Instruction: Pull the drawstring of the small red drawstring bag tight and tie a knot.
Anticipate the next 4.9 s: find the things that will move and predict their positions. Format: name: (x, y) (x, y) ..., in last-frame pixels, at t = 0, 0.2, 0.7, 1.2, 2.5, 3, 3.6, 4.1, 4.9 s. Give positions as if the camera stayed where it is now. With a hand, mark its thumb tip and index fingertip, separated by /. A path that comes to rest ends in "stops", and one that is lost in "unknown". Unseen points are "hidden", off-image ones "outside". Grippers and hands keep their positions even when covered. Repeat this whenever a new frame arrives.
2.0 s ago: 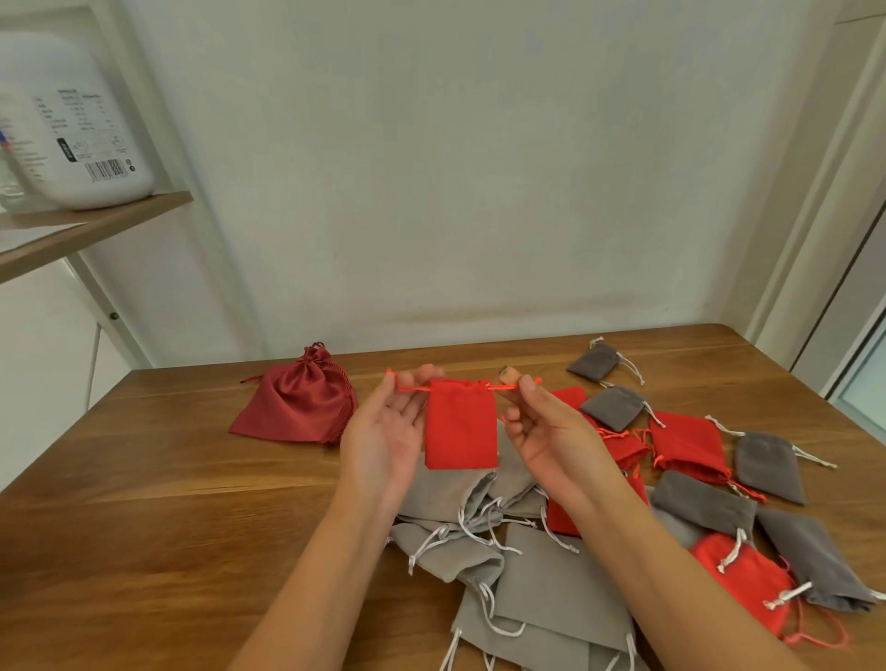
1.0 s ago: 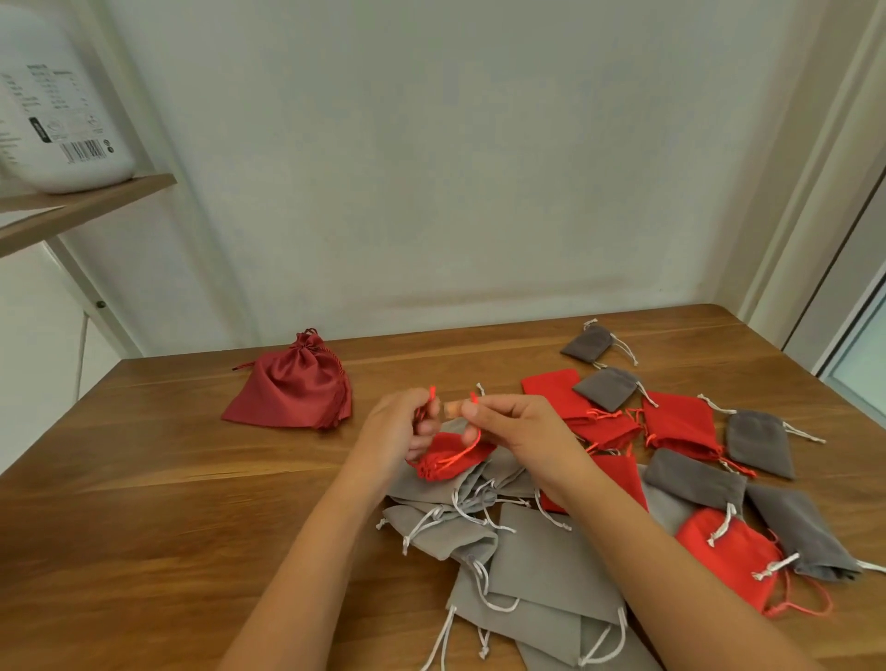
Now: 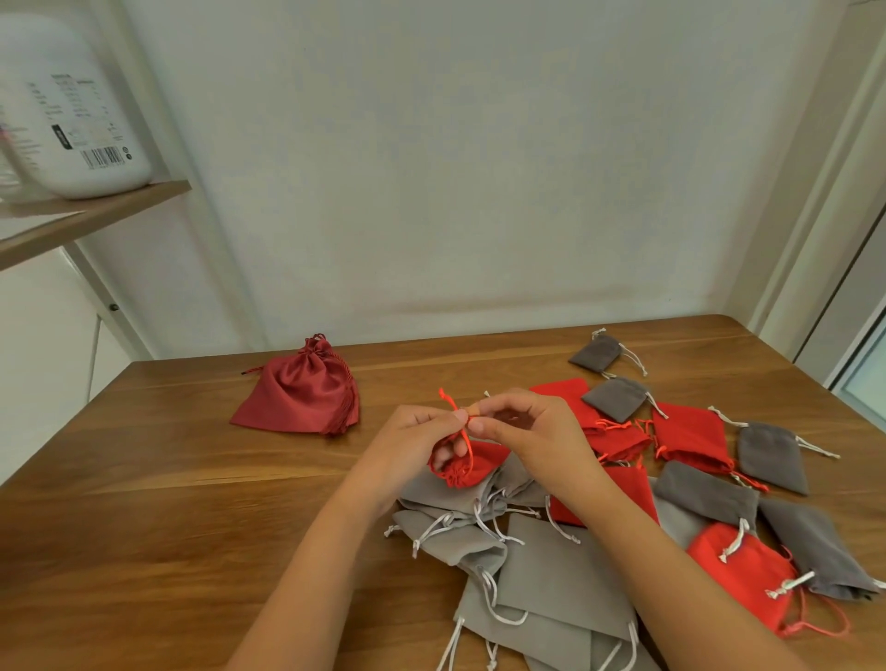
small red drawstring bag: (473, 463) (476, 463) (474, 458) (478, 455) (505, 446) (506, 487) (507, 458) (495, 425) (507, 467)
left hand: (467, 409)/(473, 451) (468, 414)/(479, 432) (464, 418)/(476, 421) (470, 416)/(473, 410) (444, 377)/(453, 390) (492, 424)/(498, 451) (473, 406)/(487, 431) (464, 409)/(471, 398) (466, 423)/(449, 416)
right hand: (469, 426)/(468, 413) (472, 417)/(472, 408) (467, 431)/(465, 431) (484, 399)/(475, 433) (540, 360)/(528, 379) (486, 412)/(471, 391) (481, 413)/(474, 401) (494, 390)/(492, 397) (468, 433)/(474, 423)

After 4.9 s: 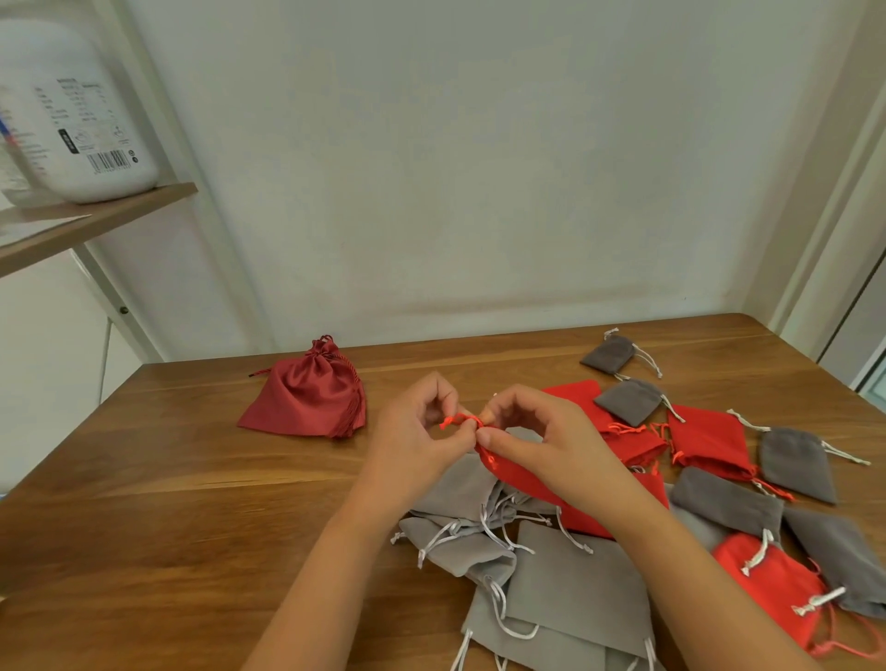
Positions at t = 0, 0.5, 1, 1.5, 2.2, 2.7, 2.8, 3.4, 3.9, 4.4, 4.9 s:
small red drawstring bag: (516, 473) (494, 472) (492, 478) (507, 451) (511, 451) (525, 456) (532, 450) (493, 447) (491, 501) (496, 503) (502, 488)
left hand: (474, 427)/(456, 420) (478, 410)/(488, 403) (486, 418)/(490, 397) (486, 410)/(488, 402) (492, 407)/(489, 404) (512, 425)/(514, 416) (515, 427)/(517, 418) (484, 393)/(481, 393) (468, 428)/(480, 443) (469, 453)/(468, 458) (475, 448)/(475, 438)
right hand: (476, 438)/(482, 428) (490, 420)/(503, 409) (495, 424)/(521, 414) (519, 405)/(530, 396) (509, 395)/(503, 402) (521, 395)/(518, 396) (520, 393)/(520, 391) (503, 398)/(506, 399) (478, 435)/(472, 433) (470, 440)/(463, 442) (472, 428)/(468, 428)

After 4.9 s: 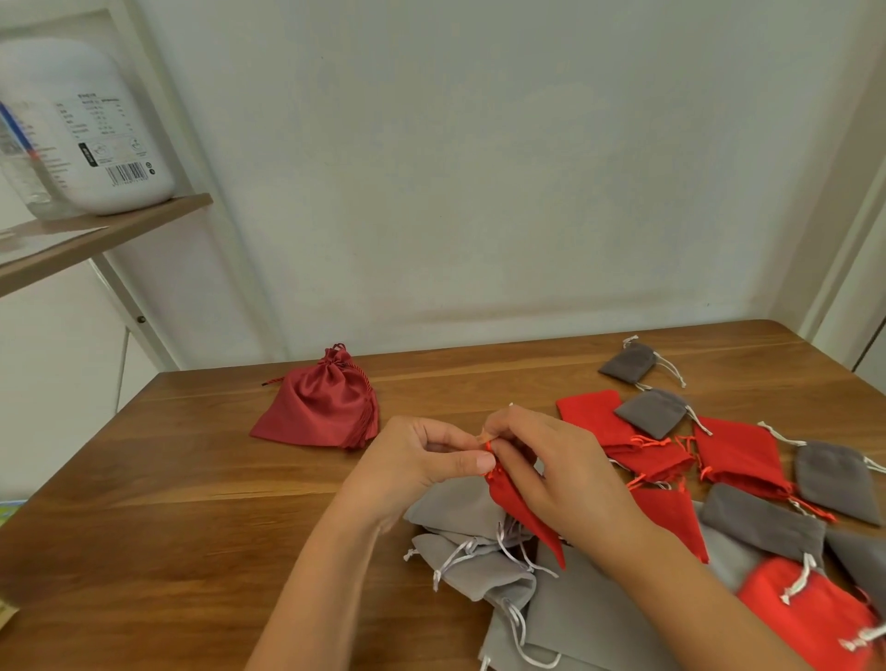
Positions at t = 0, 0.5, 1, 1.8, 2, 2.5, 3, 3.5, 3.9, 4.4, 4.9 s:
small red drawstring bag: (521, 506) (504, 486) (512, 481) (510, 474) (502, 454) (516, 451) (537, 484) (534, 483) (524, 496) (525, 527) (513, 519)
left hand: (493, 463)/(492, 452) (487, 434)/(488, 428) (496, 426)/(499, 422) (496, 422)/(494, 417) (488, 426)/(488, 418) (483, 437)/(471, 431) (496, 436)/(493, 430) (494, 449)/(503, 440) (496, 422)/(503, 423) (508, 448)/(512, 431) (520, 445)/(514, 445)
right hand: (489, 442)/(484, 442) (491, 442)/(481, 420) (499, 432)/(498, 426) (494, 439)/(499, 432) (495, 436)/(497, 432) (491, 428)/(502, 424) (489, 442)/(498, 443) (492, 451)/(497, 453) (515, 427)/(534, 406) (510, 455)/(547, 423) (524, 455)/(559, 434)

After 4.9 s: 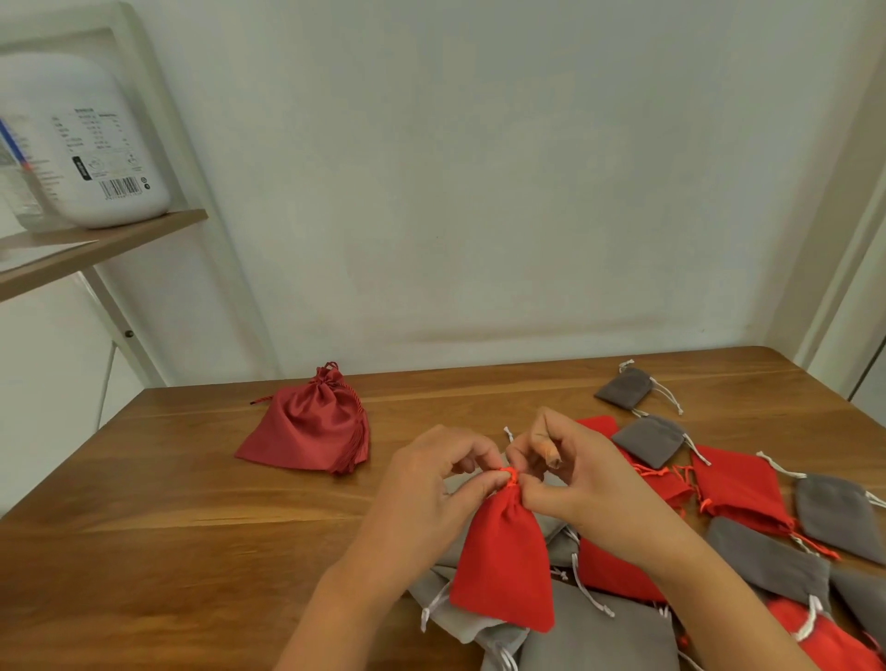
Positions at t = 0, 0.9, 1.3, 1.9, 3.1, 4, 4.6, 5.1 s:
small red drawstring bag: (505, 558) (528, 518) (531, 507) (416, 410) (414, 395) stops
small red drawstring bag: (599, 427) (599, 427) (599, 427) (577, 434) (619, 393) (493, 409) (494, 434) (486, 439)
left hand: (513, 475)/(507, 476) (503, 460)/(504, 461) (522, 458)/(517, 456) (415, 386)/(400, 385) (488, 425)/(485, 429) (501, 449)/(504, 449) (448, 438)/(458, 428) (418, 413)/(423, 446)
right hand: (518, 485)/(554, 464) (519, 450)/(542, 449) (527, 438)/(558, 437) (554, 440)/(552, 408) (631, 386)/(626, 391) (537, 418)/(524, 417) (560, 433)/(555, 429) (591, 412)/(598, 427)

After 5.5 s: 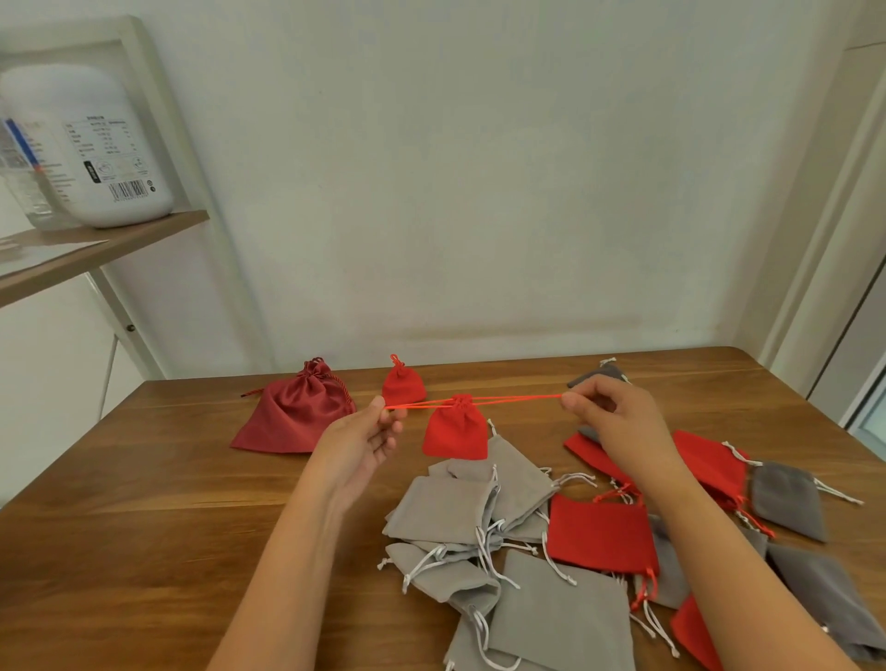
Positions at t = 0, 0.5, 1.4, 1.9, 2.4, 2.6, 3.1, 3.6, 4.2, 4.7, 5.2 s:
small red drawstring bag: (457, 430) (453, 448) (472, 484) (475, 484) (472, 479) (473, 478) (469, 475) (473, 479) (474, 465) (483, 455) (503, 456)
left hand: (384, 397)/(387, 412) (418, 401)/(430, 393) (479, 433)/(485, 462) (480, 436)/(495, 463) (482, 425)/(479, 465) (472, 428)/(486, 446) (466, 430)/(482, 443) (469, 449)/(470, 438) (474, 427)/(477, 417) (488, 429)/(484, 425) (499, 431)/(492, 439)
right hand: (561, 396)/(565, 406) (525, 394)/(517, 403) (483, 426)/(475, 416) (483, 427)/(471, 413) (480, 439)/(478, 433) (494, 428)/(495, 424) (471, 462)/(476, 454) (476, 454)/(482, 452) (484, 435)/(471, 412) (508, 406)/(497, 400) (550, 396)/(540, 393)

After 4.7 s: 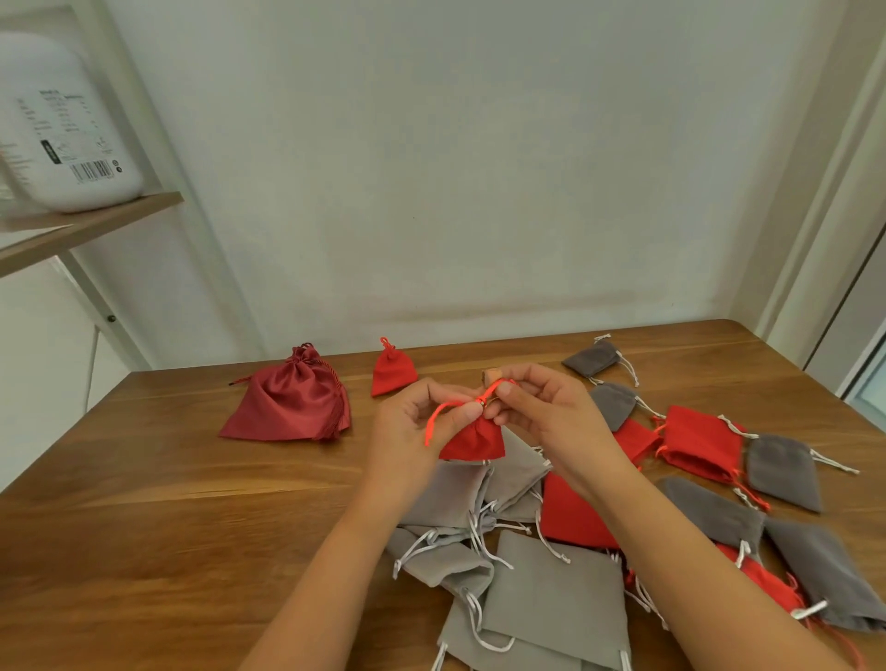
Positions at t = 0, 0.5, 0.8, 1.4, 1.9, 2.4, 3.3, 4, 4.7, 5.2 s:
small red drawstring bag: (473, 437) (494, 437) (488, 453) (495, 485) (485, 459) (469, 415) (508, 451) (508, 477) (496, 454) (499, 415)
left hand: (478, 410)/(473, 407) (489, 412)/(482, 421) (458, 397)/(459, 418) (503, 441)/(506, 454) (474, 404)/(480, 431) (447, 406)/(452, 415) (473, 414)/(475, 398) (479, 428)/(479, 423) (471, 406)/(470, 400) (482, 405)/(469, 402)
right hand: (498, 387)/(487, 381) (542, 375)/(532, 372) (522, 373)/(509, 366) (498, 381)/(477, 381) (476, 407)/(454, 377) (473, 400)/(454, 400) (477, 423)/(478, 427) (475, 412)/(489, 441) (501, 414)/(526, 396) (509, 391)/(527, 372)

